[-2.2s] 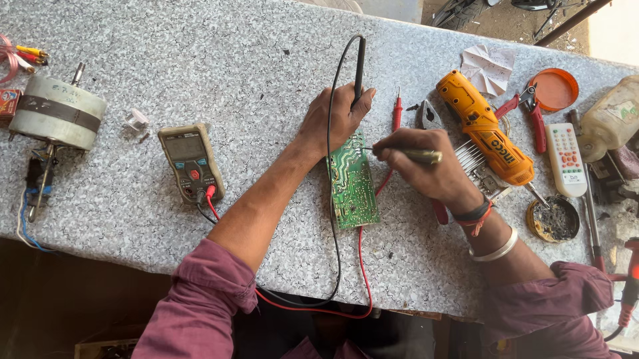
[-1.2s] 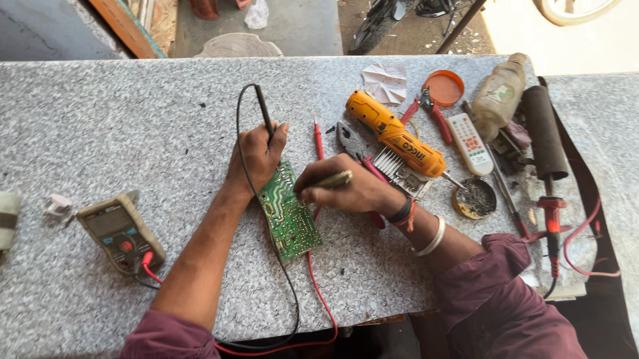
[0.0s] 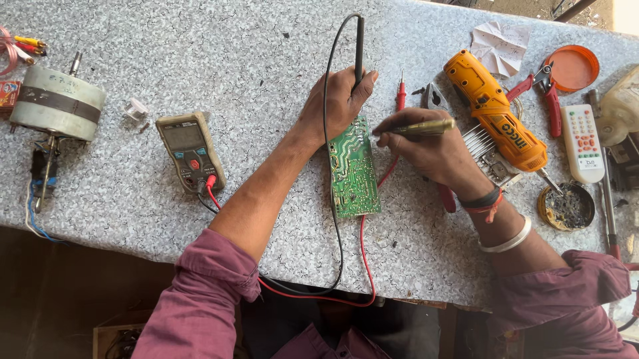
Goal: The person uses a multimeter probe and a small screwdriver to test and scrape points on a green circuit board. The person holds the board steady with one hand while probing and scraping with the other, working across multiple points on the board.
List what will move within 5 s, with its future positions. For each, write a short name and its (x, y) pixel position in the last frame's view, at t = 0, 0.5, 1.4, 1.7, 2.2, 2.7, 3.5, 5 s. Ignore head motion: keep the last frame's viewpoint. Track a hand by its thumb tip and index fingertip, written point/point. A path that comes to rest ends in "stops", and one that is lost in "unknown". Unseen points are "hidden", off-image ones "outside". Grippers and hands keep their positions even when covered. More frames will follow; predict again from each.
small yellowish tester screwdriver: (415, 128) (403, 113) (381, 140) (380, 146) (430, 111) (413, 125) (412, 127) (409, 131)
right hand: (384, 139)/(378, 129) (384, 137)/(384, 141) (374, 149)/(384, 147) (379, 158)/(378, 149) (421, 100)/(395, 134) (383, 131)/(385, 153) (385, 137)/(383, 149) (381, 137)/(383, 153)

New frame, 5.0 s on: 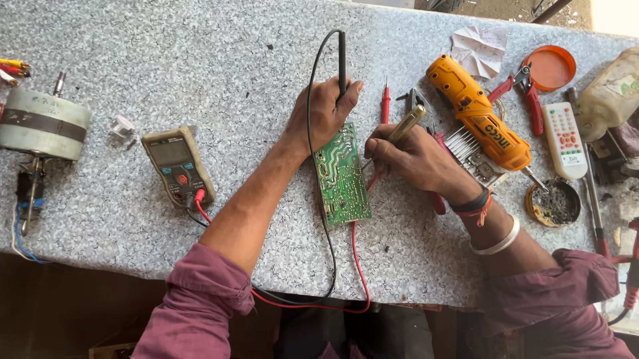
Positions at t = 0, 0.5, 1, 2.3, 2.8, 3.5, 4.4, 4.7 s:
right hand: (369, 142)/(372, 158) (370, 145)/(373, 160) (373, 160)/(366, 173) (377, 144)/(371, 158) (378, 140)/(371, 153) (374, 146)/(370, 162) (374, 143)/(369, 150) (378, 138)/(369, 141)

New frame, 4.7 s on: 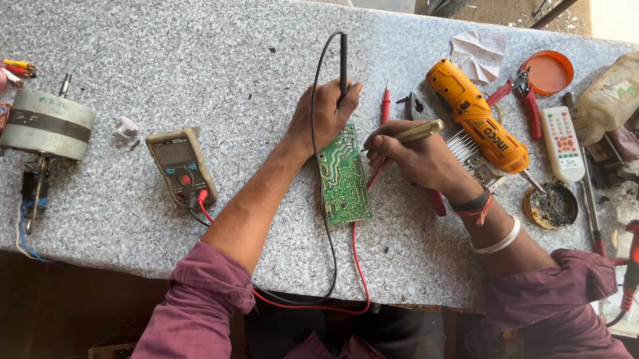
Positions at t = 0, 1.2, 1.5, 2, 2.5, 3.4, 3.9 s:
small yellowish tester screwdriver: (405, 137) (377, 158) stops
black multimeter probe: (343, 67) (333, 72) stops
right hand: (378, 141)/(369, 143) (359, 158)/(351, 146) (357, 159)/(349, 145) (357, 159)/(348, 146) (355, 160)/(346, 143) stops

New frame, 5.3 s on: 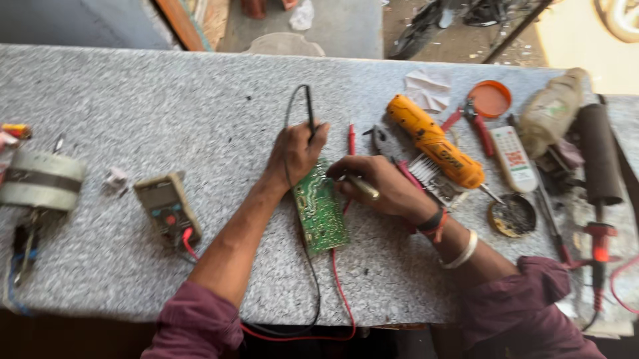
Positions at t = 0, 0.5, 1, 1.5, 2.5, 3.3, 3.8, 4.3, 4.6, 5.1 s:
small yellowish tester screwdriver: (357, 183) (372, 165) (381, 162) (377, 170) (382, 182) (377, 177) (375, 176) stops
black multimeter probe: (310, 112) (318, 110) (318, 109) (320, 110) stops
left hand: (327, 126)/(318, 140) (335, 124)/(325, 136) stops
right hand: (342, 187)/(329, 174) (351, 166)/(347, 162) (356, 157)/(362, 157) (349, 174)/(351, 161) (356, 183)/(363, 174) (357, 180)/(350, 174) stops

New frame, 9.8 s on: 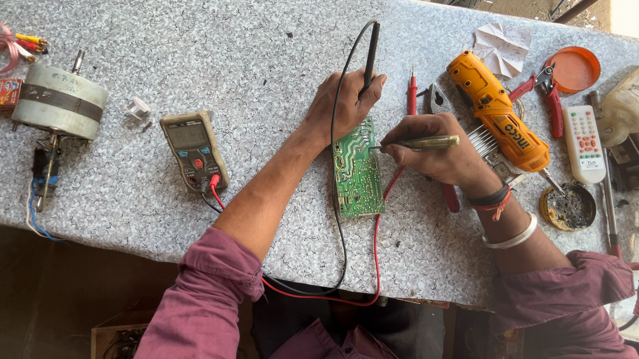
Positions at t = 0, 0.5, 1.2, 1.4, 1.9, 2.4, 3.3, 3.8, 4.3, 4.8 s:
small yellowish tester screwdriver: (417, 144) (411, 147) (415, 144) (412, 146) (406, 145) (395, 149) (397, 148) (407, 150) (406, 153) (412, 149)
black multimeter probe: (371, 58) (369, 57) (369, 58) (366, 59) (357, 63) (353, 62) (348, 62) (362, 60) (361, 60) (369, 56)
green circuit board: (357, 170) (357, 169) (357, 170) (354, 170) (346, 170) (345, 169) (343, 170) (351, 171) (353, 171) (359, 170)
left hand: (384, 80)/(368, 100) (383, 81)/(368, 96) (383, 79)/(367, 95) (379, 80)/(370, 94) (372, 81)/(359, 94) (370, 80)/(354, 97) (366, 80)/(352, 95) (378, 81)/(362, 94) (379, 80)/(362, 97) (381, 80)/(368, 94)
right hand: (391, 153)/(388, 144) (388, 154)/(384, 147) (388, 153)/(379, 145) (387, 155)/(380, 148) (382, 151)/(373, 143) (369, 158)/(368, 151) (375, 156)/(368, 149) (383, 158)/(378, 150) (379, 158)/(376, 151) (385, 154)/(383, 148)

